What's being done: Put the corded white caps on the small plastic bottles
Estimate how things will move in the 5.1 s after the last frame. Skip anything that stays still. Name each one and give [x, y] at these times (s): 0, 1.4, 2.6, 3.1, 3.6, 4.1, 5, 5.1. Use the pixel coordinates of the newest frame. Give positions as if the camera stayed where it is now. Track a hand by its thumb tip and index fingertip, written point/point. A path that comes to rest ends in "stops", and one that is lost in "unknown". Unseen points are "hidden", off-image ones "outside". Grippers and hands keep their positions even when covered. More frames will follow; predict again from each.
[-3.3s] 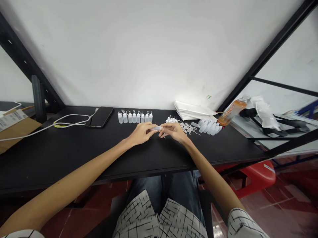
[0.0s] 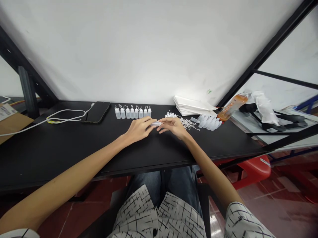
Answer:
small translucent plastic bottle: [156, 124] [157, 125] [155, 127] [154, 126] [150, 123] [151, 123] [146, 122] [146, 122]
thin white cap cord: [160, 124] [161, 127] [159, 127] [159, 125] [155, 115] [157, 115] hidden hidden
left hand: [155, 125]/[157, 121] [152, 125]/[159, 123] [155, 127]/[159, 125] [155, 128]/[157, 127] [154, 122]/[153, 124] [155, 126]/[154, 123] [148, 118]/[148, 122] [147, 119]/[147, 122]
right hand: [161, 126]/[157, 123] [162, 127]/[160, 124] [160, 128]/[159, 127] [161, 122]/[159, 124] [172, 120]/[170, 119] [170, 122]/[170, 124] [160, 127]/[161, 128] [160, 126]/[161, 128]

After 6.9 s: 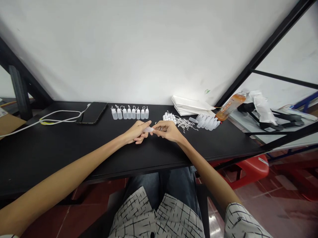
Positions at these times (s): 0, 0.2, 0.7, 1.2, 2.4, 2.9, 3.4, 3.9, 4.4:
small translucent plastic bottle: [148, 130] [148, 130] [150, 130] [151, 127] [148, 130] [149, 131] [151, 130] [148, 124] [146, 123]
thin white cap cord: [154, 127] [154, 126] hidden hidden hidden hidden hidden [157, 123] [154, 119]
left hand: [153, 121]/[152, 134] [153, 121]/[151, 133] [153, 122]/[150, 134] [153, 120]/[150, 132] [152, 122]/[151, 128] [152, 123]/[151, 129] [153, 123]/[151, 129] [152, 118]/[152, 126] [152, 120]/[151, 122]
right hand: [153, 132]/[152, 132] [152, 131]/[153, 131] [153, 131]/[154, 130] [154, 127]/[154, 127] [151, 132]/[150, 129] [152, 133]/[152, 131] [152, 132]/[152, 129] [162, 119]/[162, 122] [159, 131]/[159, 130]

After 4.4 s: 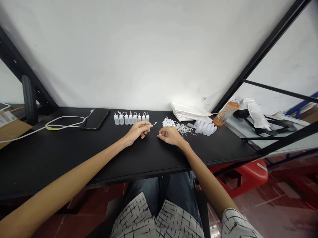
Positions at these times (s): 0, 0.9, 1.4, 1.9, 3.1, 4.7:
small translucent plastic bottle: [147, 128] [152, 133] [149, 136] [149, 134] [147, 134] [146, 135]
white nozzle cap: [160, 135] [156, 133] [153, 136] stops
right hand: [159, 136]/[159, 135] [155, 135]/[155, 132] [153, 138]/[153, 135] [153, 134]/[152, 133] [154, 136]/[149, 134] [151, 135]/[150, 134]

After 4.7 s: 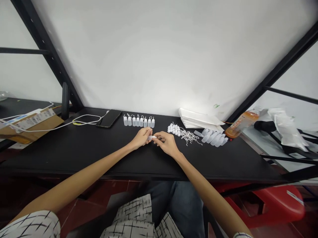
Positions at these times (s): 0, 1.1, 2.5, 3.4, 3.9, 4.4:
right hand: [153, 138]/[153, 137] [158, 132]/[158, 140] [154, 138]/[158, 141] [154, 137]/[159, 142] [156, 136]/[157, 139] [154, 133]/[158, 140]

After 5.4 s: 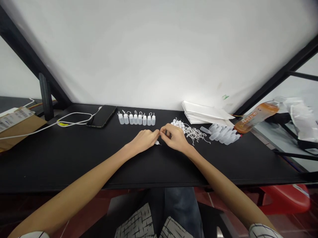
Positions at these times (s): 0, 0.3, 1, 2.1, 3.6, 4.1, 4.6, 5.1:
small translucent plastic bottle: [155, 141] [158, 134] [155, 132] [156, 133] [157, 132] [156, 133] [163, 122] [158, 122]
white nozzle cap: [158, 143] [161, 134] [158, 133] [159, 134] [160, 131] [159, 130] [166, 118] [159, 119]
thin white cap cord: hidden [164, 126] [160, 126] [160, 127] [161, 126] [160, 124] [166, 113] [159, 115]
left hand: [158, 135]/[156, 139] [161, 130]/[162, 132] [159, 128]/[157, 136] [160, 130]/[158, 138] [159, 131]/[161, 134] [160, 130]/[161, 135] [154, 134]/[159, 138] [154, 135]/[159, 139]
right hand: [162, 133]/[162, 134] [166, 125]/[169, 126] [165, 128]/[164, 128] [162, 131]/[162, 130] [162, 128]/[163, 131] [163, 126]/[162, 129] [169, 113]/[168, 116] [161, 115]/[160, 117]

